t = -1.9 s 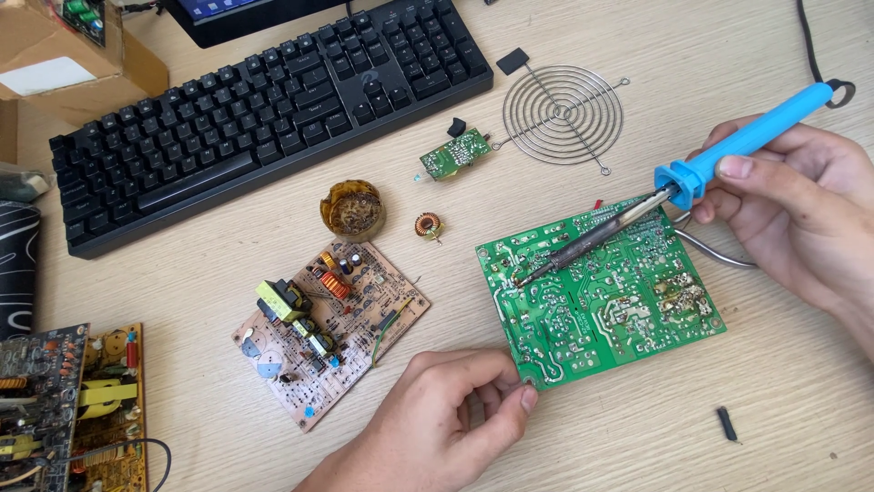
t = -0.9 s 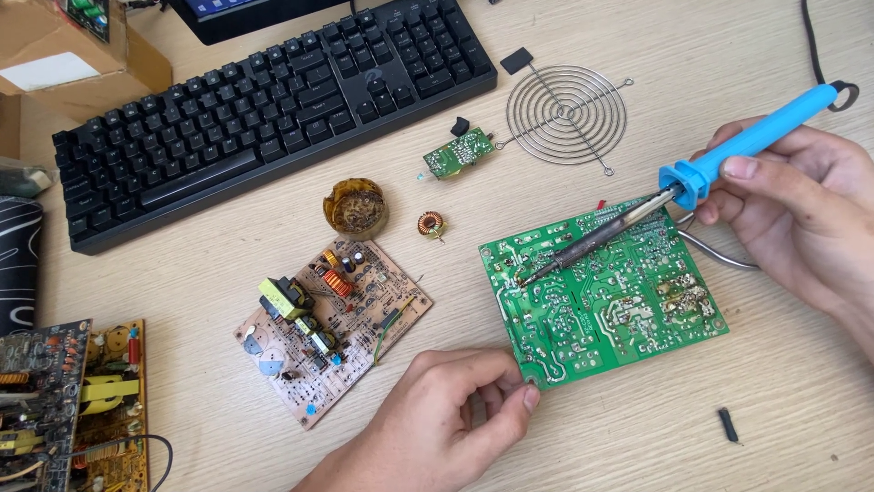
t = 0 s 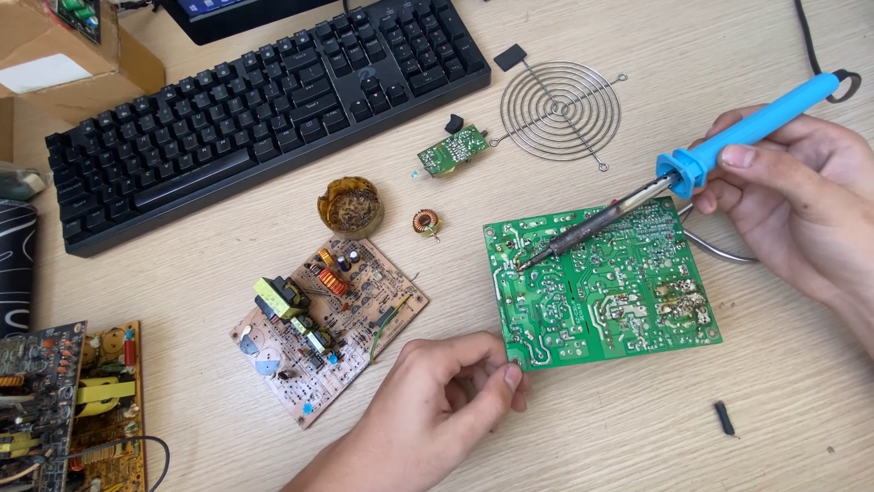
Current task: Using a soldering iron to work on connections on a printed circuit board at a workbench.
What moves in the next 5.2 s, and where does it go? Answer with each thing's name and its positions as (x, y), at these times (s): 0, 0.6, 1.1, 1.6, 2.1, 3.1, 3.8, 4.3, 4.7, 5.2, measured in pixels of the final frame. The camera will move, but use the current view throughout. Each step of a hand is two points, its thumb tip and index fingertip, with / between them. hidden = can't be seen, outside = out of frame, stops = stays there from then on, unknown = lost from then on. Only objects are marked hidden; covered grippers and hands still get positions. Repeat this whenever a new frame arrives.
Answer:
large green circuit board: (601, 283) (600, 285) (600, 284) (599, 284) (603, 291) (603, 302) (605, 284) (607, 294) stops
left hand: (521, 373)/(514, 409) (521, 376)/(514, 411) (522, 376)/(514, 410) (524, 376)/(515, 415) (522, 378)/(514, 413) (524, 387)/(513, 424) (515, 370)/(497, 321) (517, 375)/(509, 299) (514, 348)/(522, 309) (515, 351)/(528, 310)

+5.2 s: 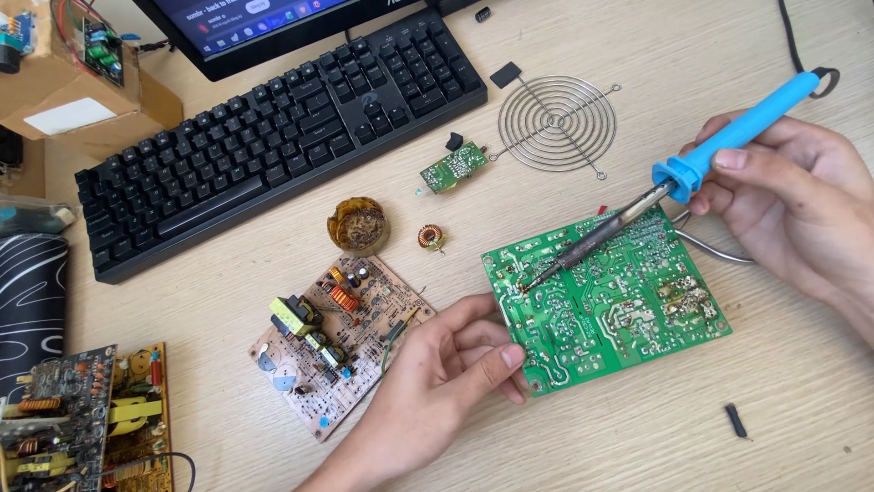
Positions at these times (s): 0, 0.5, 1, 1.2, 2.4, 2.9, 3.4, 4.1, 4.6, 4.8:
left hand: (520, 353)/(532, 314) (516, 359)/(526, 319) (516, 359)/(525, 322) (516, 358)/(528, 320) (516, 360)/(528, 316) (516, 360)/(527, 321) (519, 362)/(527, 331) stops
right hand: (717, 157)/(699, 149) (735, 153)/(716, 136) (708, 164)/(691, 155) (710, 161)/(691, 152) (705, 161)/(689, 150) stops

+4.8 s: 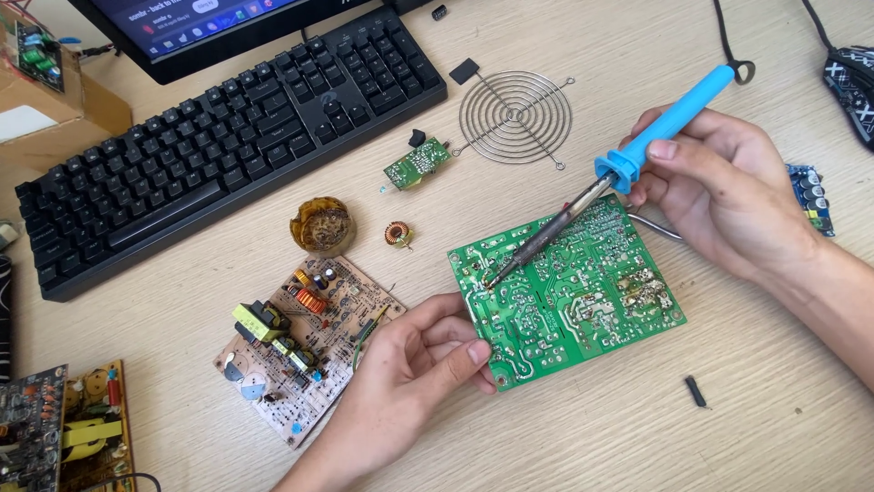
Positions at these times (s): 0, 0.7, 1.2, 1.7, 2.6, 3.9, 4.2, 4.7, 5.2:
left hand: (484, 350)/(494, 320) (486, 350)/(497, 311) (485, 349)/(496, 315) (485, 349)/(497, 311) (486, 348)/(498, 309) (486, 348)/(495, 327) (486, 350)/(498, 322) (480, 343)/(493, 330) (475, 319)/(497, 326)

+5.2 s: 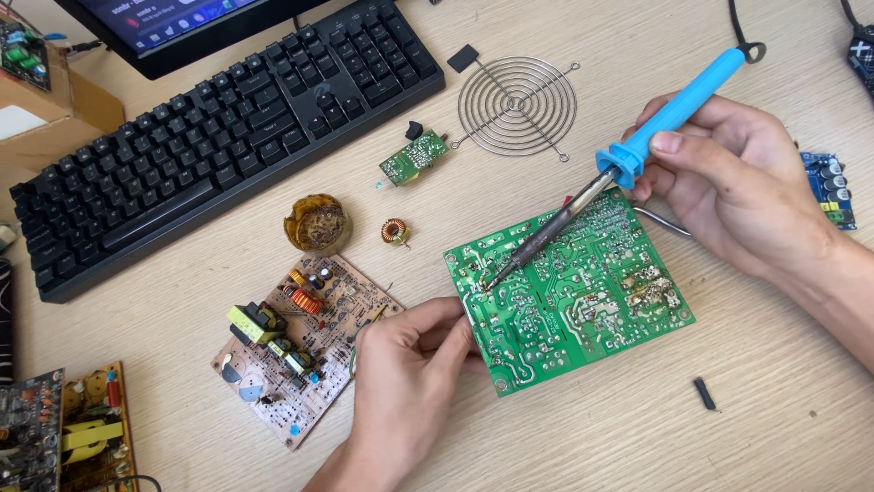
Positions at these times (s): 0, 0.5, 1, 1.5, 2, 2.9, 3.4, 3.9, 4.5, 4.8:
blue-handled soldering iron: (619, 165) (620, 162) (619, 161) (621, 161) (625, 160) (625, 165) (623, 166) (633, 155) (632, 161) (628, 159)
large green circuit board: (568, 291) (569, 286) (566, 283) (562, 273) (561, 271) (553, 263) stops
left hand: (474, 320)/(497, 327) (471, 310)/(489, 316) (469, 300)/(490, 320) (467, 300)/(488, 314) (472, 300)/(483, 319) (459, 303)/(472, 323) (457, 301)/(468, 319) (464, 301)/(477, 311) (454, 301)/(463, 324) (466, 308)/(478, 308)
right hand: (652, 140)/(646, 137) (654, 137)/(645, 133) (653, 136)/(649, 134) (655, 138)/(647, 125) (662, 138)/(650, 129) (660, 144)/(649, 135) (660, 144)/(653, 130) (669, 132)/(660, 127) (670, 138)/(665, 115) (662, 138)/(657, 129)

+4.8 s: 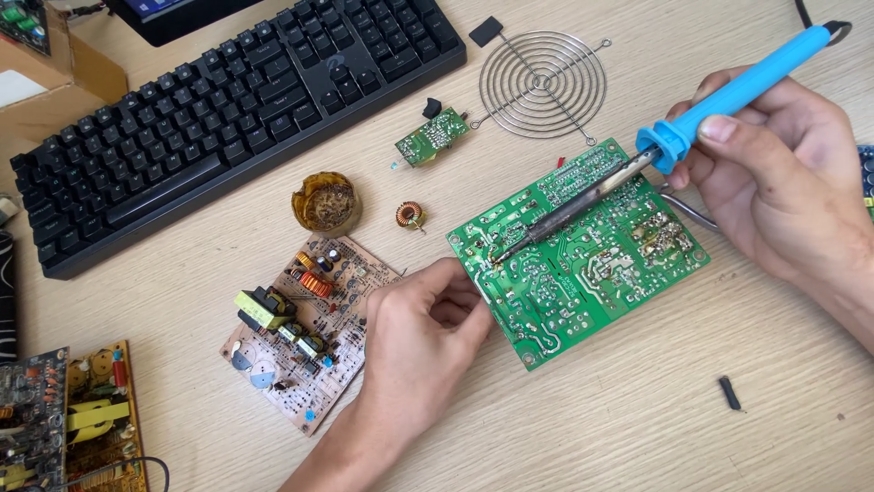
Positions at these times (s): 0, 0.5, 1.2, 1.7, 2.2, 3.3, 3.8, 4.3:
blue-handled soldering iron: (662, 146) (659, 147) (658, 145) (657, 146) (653, 149) (680, 173) stops
right hand: (704, 124)/(696, 114) (699, 123)/(693, 116) (700, 125)/(688, 107) (701, 117)/(690, 117) (697, 125)/(683, 115) (731, 169)/(744, 127) (738, 169)/(750, 128) (735, 171)/(742, 130)

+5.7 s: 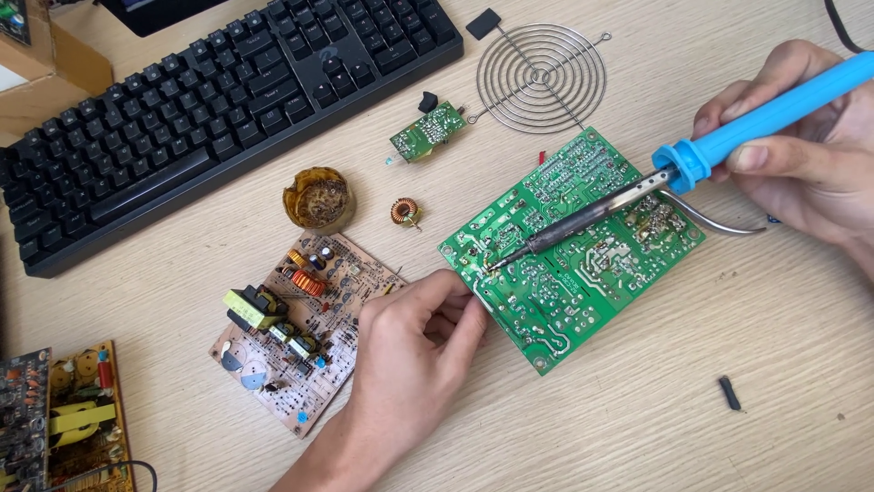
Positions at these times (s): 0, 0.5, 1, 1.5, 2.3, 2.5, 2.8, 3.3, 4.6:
left hand: (477, 302)/(481, 319) (479, 299)/(482, 317) (480, 299)/(485, 316) (485, 300)/(487, 314) (483, 302)/(486, 317) (483, 302)/(487, 319) (483, 301)/(486, 320) (480, 295)/(481, 324) (459, 284)/(461, 229)
right hand: (738, 161)/(741, 120) (726, 146)/(723, 106) (726, 138)/(716, 109) (734, 132)/(725, 110) (730, 121)/(721, 106) (727, 118)/(721, 104) stops

